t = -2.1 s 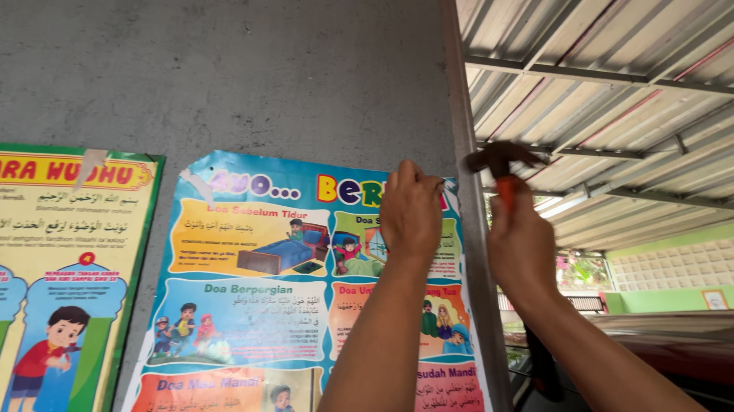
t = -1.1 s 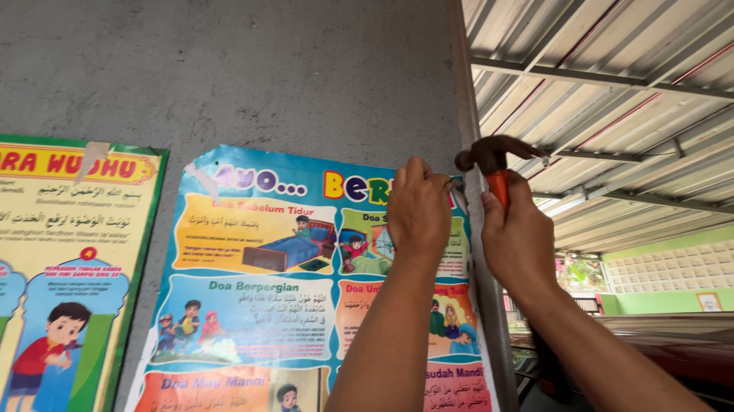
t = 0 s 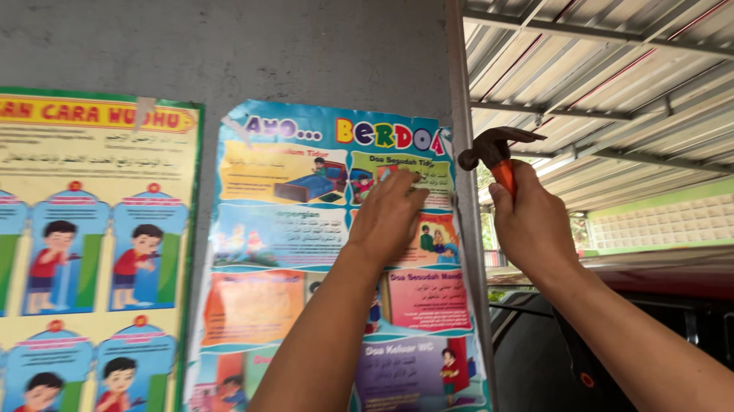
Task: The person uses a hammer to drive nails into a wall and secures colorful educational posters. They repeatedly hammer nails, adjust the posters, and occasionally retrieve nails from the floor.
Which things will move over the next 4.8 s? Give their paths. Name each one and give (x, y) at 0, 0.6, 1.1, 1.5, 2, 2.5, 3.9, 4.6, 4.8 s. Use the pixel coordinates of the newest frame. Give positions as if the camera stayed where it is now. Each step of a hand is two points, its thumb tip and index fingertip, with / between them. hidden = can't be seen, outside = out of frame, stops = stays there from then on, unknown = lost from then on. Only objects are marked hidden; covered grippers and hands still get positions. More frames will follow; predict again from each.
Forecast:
claw hammer with orange and black handle: (503, 177) (486, 188) (501, 219) (524, 263) (544, 308) (498, 323) (421, 366) outside (427, 410)
left hand: (411, 209)/(424, 193) (375, 256)/(377, 239) (359, 313)/(357, 277) (343, 404)/(342, 332) outside/(350, 379) outside outside outside outside
right hand: (496, 185)/(506, 181) (479, 197)/(494, 188) (492, 230)/(511, 220) (510, 273)/(533, 253) (530, 322)/(556, 310) (486, 337)/(510, 324) (409, 386)/(431, 359) outside/(444, 411) outside

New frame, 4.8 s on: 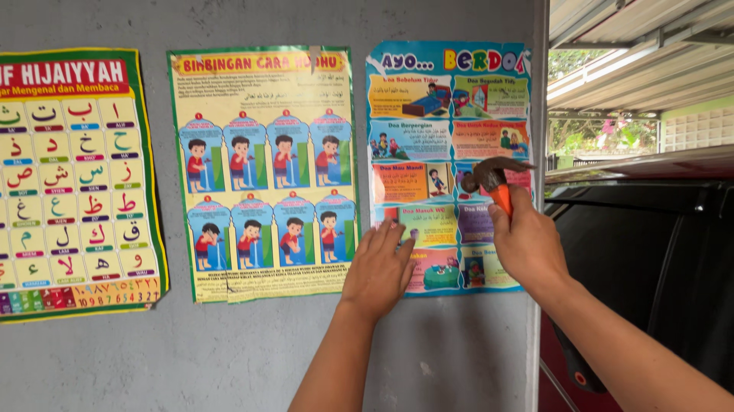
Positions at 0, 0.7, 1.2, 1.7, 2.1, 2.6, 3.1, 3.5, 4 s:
claw hammer with orange and black handle: (501, 198) (459, 214) (472, 206) (485, 233) (497, 248) (535, 268) (677, 315) (703, 374) outside
left hand: (412, 261)/(410, 237) (365, 271)/(357, 271) (348, 278)/(344, 279) (354, 294)/(354, 293) (371, 299)/(365, 297) (388, 312)/(397, 304) (448, 366)/(445, 364) outside outside
right hand: (494, 208)/(506, 203) (450, 222)/(463, 216) (463, 212)/(479, 204) (474, 242)/(494, 232) (485, 256)/(507, 245) (523, 280)/(543, 268) (662, 335)/(681, 305) (689, 404)/(708, 362) outside

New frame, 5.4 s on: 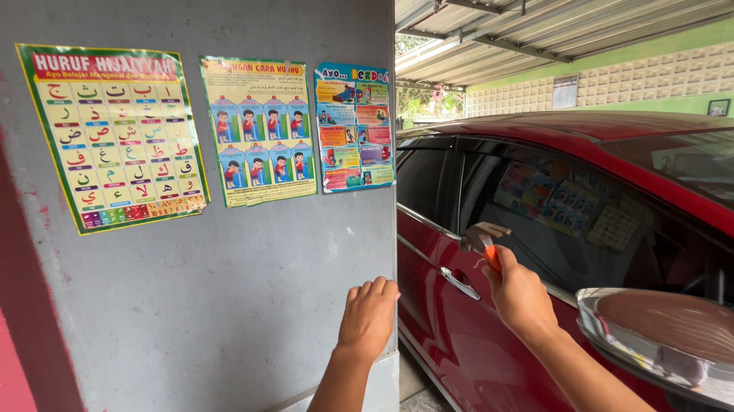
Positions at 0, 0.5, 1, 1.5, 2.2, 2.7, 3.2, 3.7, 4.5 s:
claw hammer with orange and black handle: (492, 255) (539, 280) (581, 316) (615, 343) outside outside outside outside outside
left hand: (394, 297)/(393, 297) (439, 347)/(436, 334) (439, 388)/(452, 380) outside/(487, 406) outside outside outside outside outside
right hand: (485, 267)/(495, 250) (532, 293)/(541, 273) (577, 333)/(583, 304) (612, 362)/(617, 330) outside/(626, 408) outside outside outside outside

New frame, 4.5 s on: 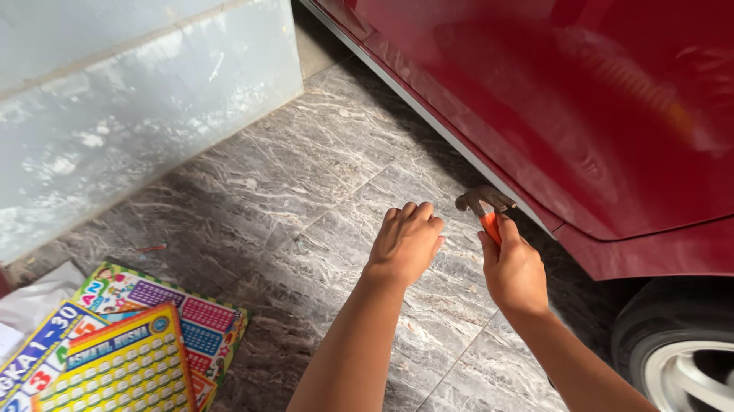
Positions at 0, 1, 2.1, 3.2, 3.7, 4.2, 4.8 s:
claw hammer with orange and black handle: (491, 225) (458, 296) (443, 295) (433, 298) (431, 298) (433, 296) (438, 298)
left hand: (441, 239)/(434, 232) (404, 302)/(405, 298) (365, 316)/(368, 315) (375, 311)/(377, 309) (376, 316)/(376, 305) (382, 309)/(388, 296) (384, 280)/(386, 276)
right hand: (482, 234)/(495, 218) (452, 299)/(463, 289) (438, 301)/(447, 290) (431, 304)/(437, 297) (428, 305)/(433, 295) (430, 303)/(436, 292) (434, 305)/(442, 292)

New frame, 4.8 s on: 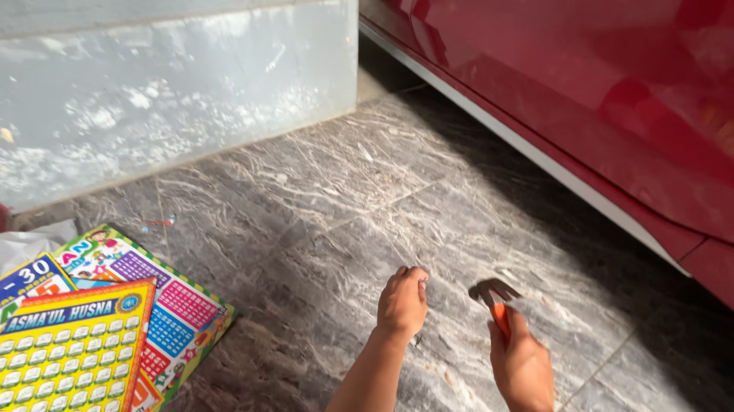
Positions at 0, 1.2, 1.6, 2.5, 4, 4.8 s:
claw hammer with orange and black handle: (500, 316) (533, 135) outside hidden hidden hidden
small metal nail: hidden (424, 133) outside hidden hidden hidden
left hand: (421, 282)/(424, 278) (420, 133)/(424, 133) outside unknown
right hand: (493, 324)/(506, 308) (519, 139)/(534, 151) outside unknown

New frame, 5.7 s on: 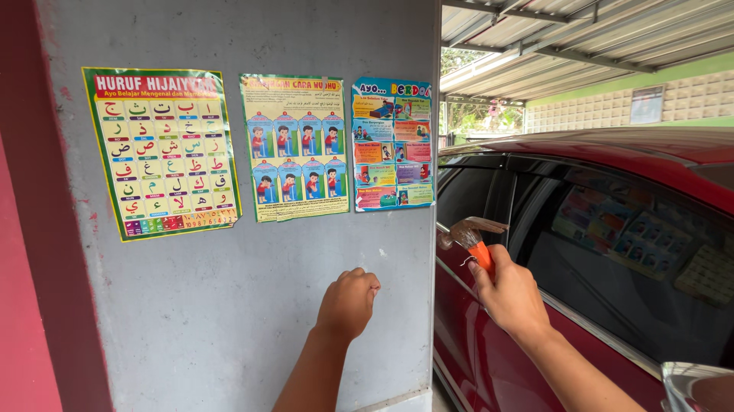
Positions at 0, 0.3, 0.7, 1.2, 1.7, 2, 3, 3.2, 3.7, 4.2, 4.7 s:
claw hammer with orange and black handle: (481, 255) (470, 255) (445, 233) (420, 213) (417, 205) (418, 196) (405, 189) (397, 188) (376, 190) (364, 193) (361, 191)
left hand: (368, 290)/(372, 296) (372, 284)/(373, 291) (362, 266)/(364, 270) (353, 240)/(354, 243) (353, 233)/(354, 237) (360, 223)/(360, 225) (356, 194)/(359, 190) (350, 205)/(355, 199) (348, 212)/(351, 208) (350, 213)/(352, 208) (347, 209)/(347, 205)
right hand: (473, 264)/(486, 264) (462, 262)/(475, 259) (439, 240)/(452, 240) (414, 218)/(425, 219) (411, 210)/(420, 218) (413, 200)/(422, 206) (400, 191)/(407, 192) (392, 189)/(397, 192) (368, 192)/(376, 193) (358, 193)/(366, 193) (355, 192)/(363, 192)

